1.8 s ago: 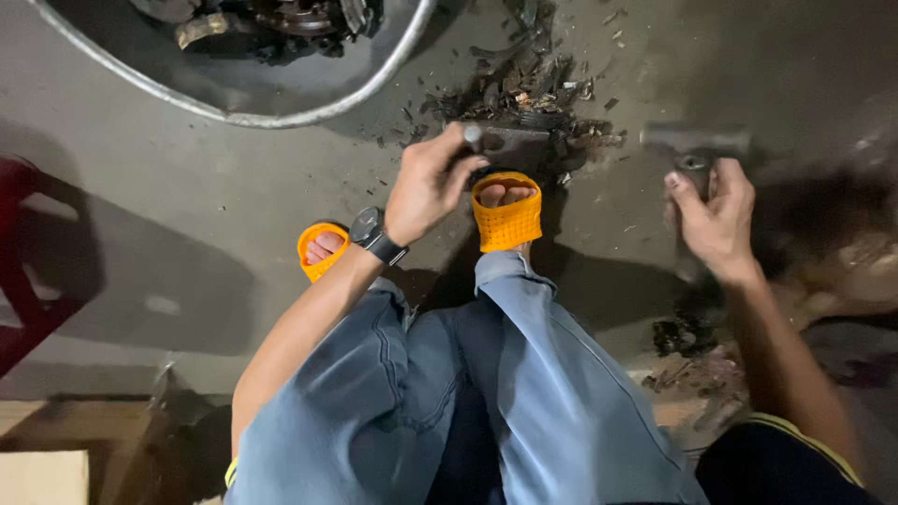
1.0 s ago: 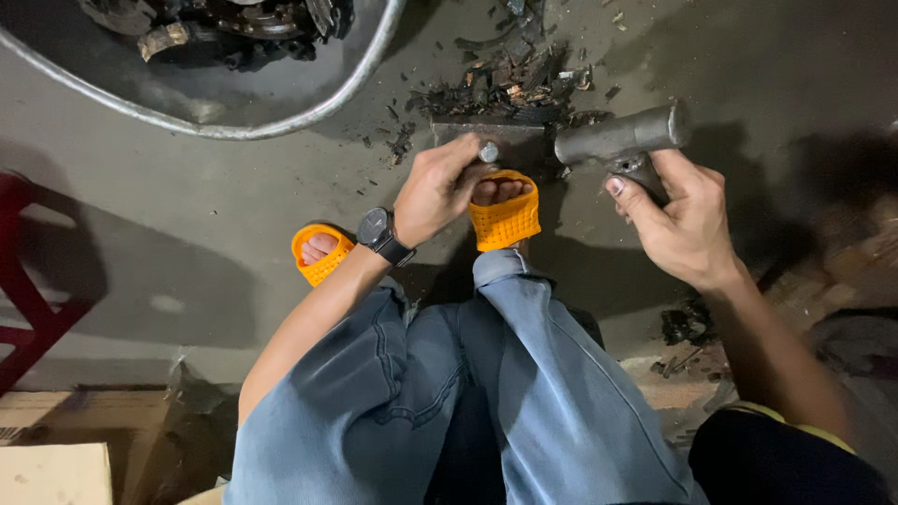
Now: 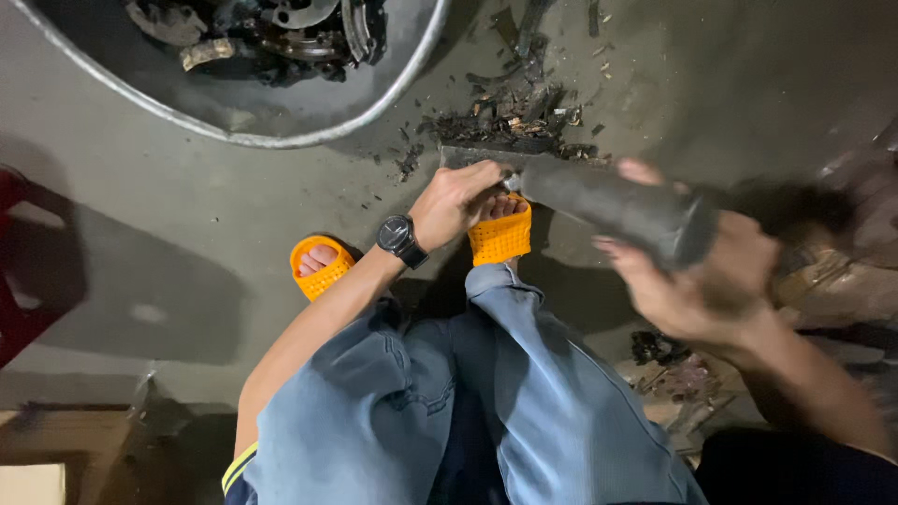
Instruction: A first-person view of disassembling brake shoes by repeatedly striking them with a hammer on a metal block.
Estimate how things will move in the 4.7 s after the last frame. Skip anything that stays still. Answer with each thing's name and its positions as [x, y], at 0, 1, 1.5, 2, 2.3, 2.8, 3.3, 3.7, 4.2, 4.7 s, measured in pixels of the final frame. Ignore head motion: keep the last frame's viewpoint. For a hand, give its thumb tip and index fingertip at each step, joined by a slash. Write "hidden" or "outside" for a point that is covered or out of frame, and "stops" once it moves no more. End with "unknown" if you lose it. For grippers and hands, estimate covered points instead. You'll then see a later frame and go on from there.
steel hammer: [624, 213] [641, 148] [594, 154] [586, 162] [632, 207] [551, 186] [614, 167] [606, 154] [615, 180] [553, 205]
steel chisel: [508, 182] [508, 166] [457, 163] [481, 176] [501, 192] [496, 176] [500, 171] [455, 151] [502, 179] [504, 176]
left hand: [478, 185]/[502, 184] [476, 179]/[496, 175] [466, 171]/[473, 157] [472, 182]/[486, 180] [471, 196]/[501, 183] [466, 192]/[482, 192] [471, 183]/[486, 189] [468, 164]/[473, 148] [470, 195]/[507, 176] [492, 185]/[519, 179]
right hand: [602, 229]/[608, 184] [588, 185]/[615, 173] [591, 181]/[613, 214] [583, 194]/[608, 217] [598, 235]/[606, 190] [547, 226]/[546, 173] [564, 206]/[577, 167] [589, 187]/[602, 217] [600, 207]/[614, 221] [557, 231]/[560, 185]

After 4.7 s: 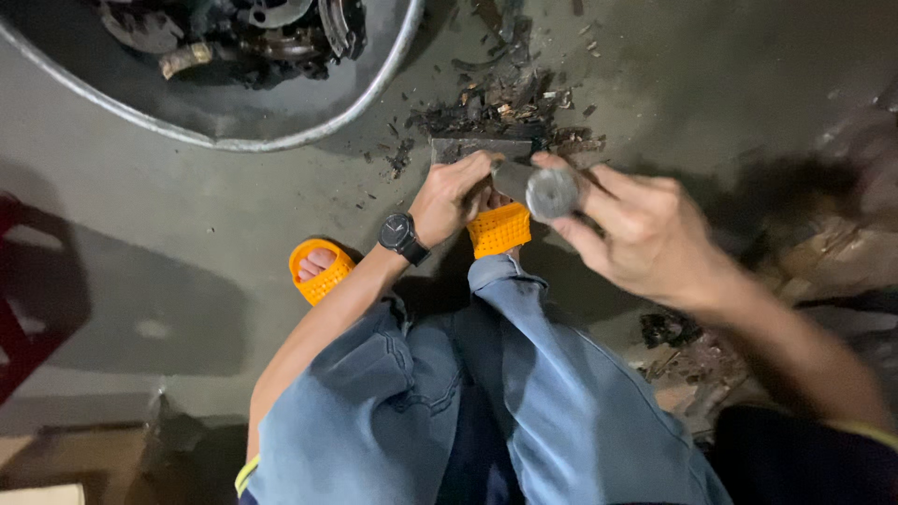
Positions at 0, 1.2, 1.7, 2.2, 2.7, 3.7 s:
steel hammer: [544, 191] [634, 154] [644, 166] [643, 181] [592, 172] [573, 144]
steel chisel: [494, 168] [502, 171] [514, 167] [519, 181] [518, 178] [517, 141]
left hand: [483, 179]/[509, 169] [483, 177]/[511, 165] [482, 177]/[521, 164] [495, 180]/[523, 175] [503, 172]/[523, 176] [504, 162]/[522, 159]
right hand: [552, 217]/[550, 170] [621, 185]/[626, 184] [637, 202]/[641, 183] [624, 218]/[607, 183] [589, 203]/[597, 166] [580, 172]/[582, 130]

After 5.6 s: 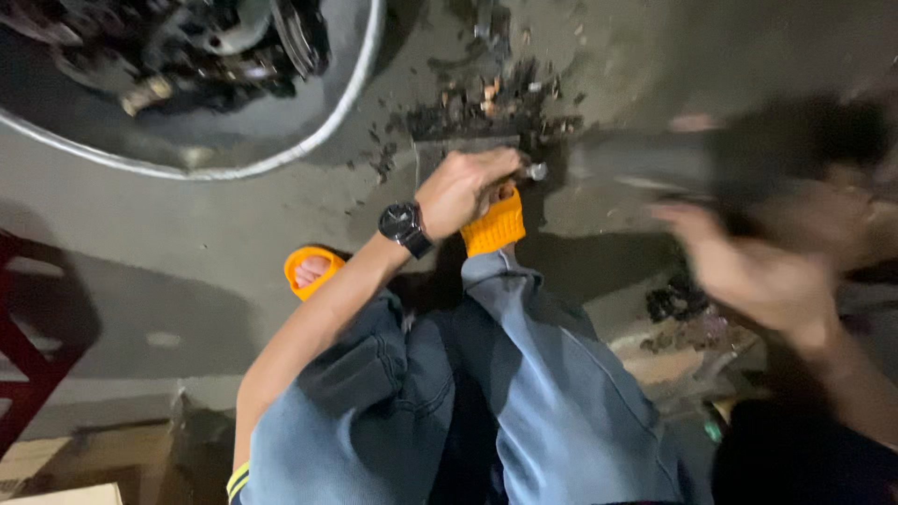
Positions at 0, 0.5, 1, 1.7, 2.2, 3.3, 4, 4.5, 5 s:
steel hammer: [673, 168] [616, 183] [574, 187] [633, 169] [610, 167] [704, 223] [718, 219] [646, 178] [737, 214]
steel chisel: [530, 171] [520, 162] [521, 163] [445, 156] [464, 163] [536, 187] [536, 185] [459, 154] [536, 177]
left hand: [491, 173]/[509, 182] [481, 171]/[521, 155] [512, 182]/[512, 168] [456, 165]/[456, 170] [476, 174]/[483, 168] [494, 186]/[523, 181] [499, 179]/[521, 185] [454, 164]/[478, 165] [505, 186]/[513, 185]
right hand: [682, 211]/[684, 141] [689, 178]/[635, 211] [590, 206]/[584, 171] [617, 195]/[617, 204] [602, 195]/[605, 173] [686, 180]/[643, 230] [654, 240]/[690, 217] [632, 207]/[637, 229] [700, 224]/[698, 199]

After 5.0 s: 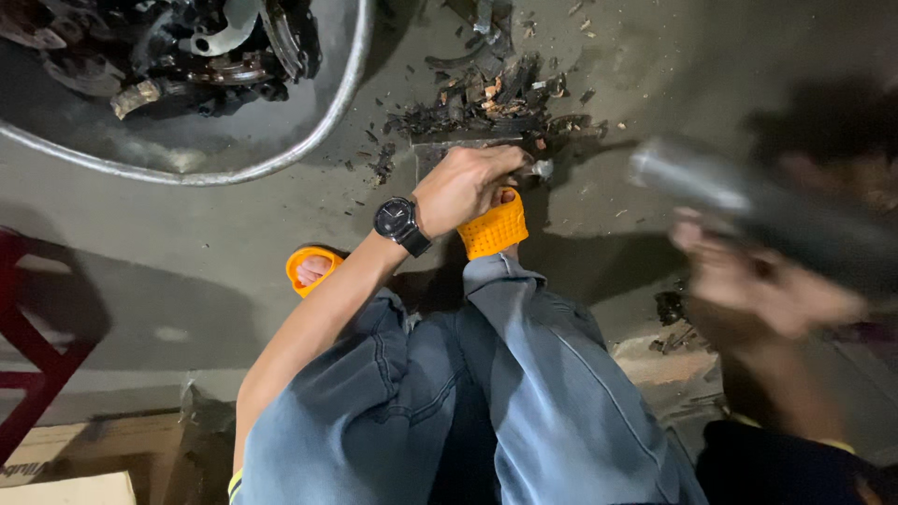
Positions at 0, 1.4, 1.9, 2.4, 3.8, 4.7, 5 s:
steel hammer: [751, 210] [607, 115] [589, 93] [499, 162] [534, 327] [550, 278] [574, 266]
steel chisel: [535, 170] [478, 167] [419, 159] hidden [267, 206] stops
curved brake shoe with worn lining: [476, 170] [476, 170] [476, 170] hidden [476, 174] [382, 249] [323, 252]
left hand: [503, 179]/[511, 179] [456, 169]/[460, 187] [435, 173]/[437, 170] [454, 181]/[461, 182] [459, 214]/[447, 190] [374, 276]/[377, 258] [328, 275]/[333, 256]
right hand: [711, 220]/[709, 194] [608, 150]/[658, 191] [582, 133]/[589, 179] [538, 205]/[544, 176] [520, 347]/[528, 357] [549, 295]/[548, 280] [568, 275]/[569, 265]

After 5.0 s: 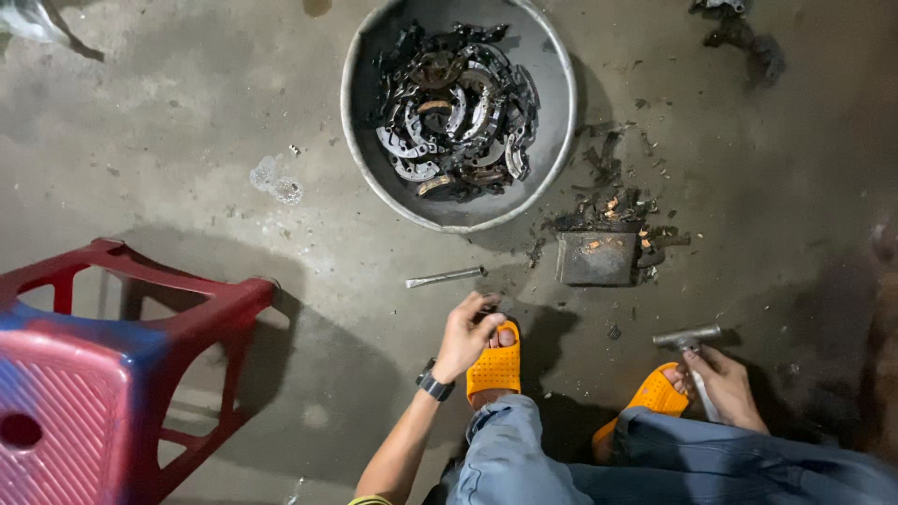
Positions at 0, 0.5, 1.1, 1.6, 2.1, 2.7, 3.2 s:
steel hammer: [690, 348] [699, 354] [717, 378] [707, 344] [736, 301] stops
curved brake shoe with worn lining: [490, 304] [466, 267] [468, 65] hidden hidden hidden hidden
dark curved brake shoe: hidden hidden hidden hidden [746, 28] [759, 20] [596, 277]
left hand: [501, 313]/[502, 303] [476, 281]/[469, 264] [457, 71]/[473, 39] [519, 136]/[520, 127] [679, 73]/[682, 59] [716, 19]/outside [588, 290]/[585, 273]
right hand: [688, 354]/[684, 351] [698, 364]/[695, 357] [714, 387]/[713, 381] [698, 358]/[708, 347] [736, 326]/[736, 318] [743, 327]/[744, 308] [736, 320]/[744, 306]

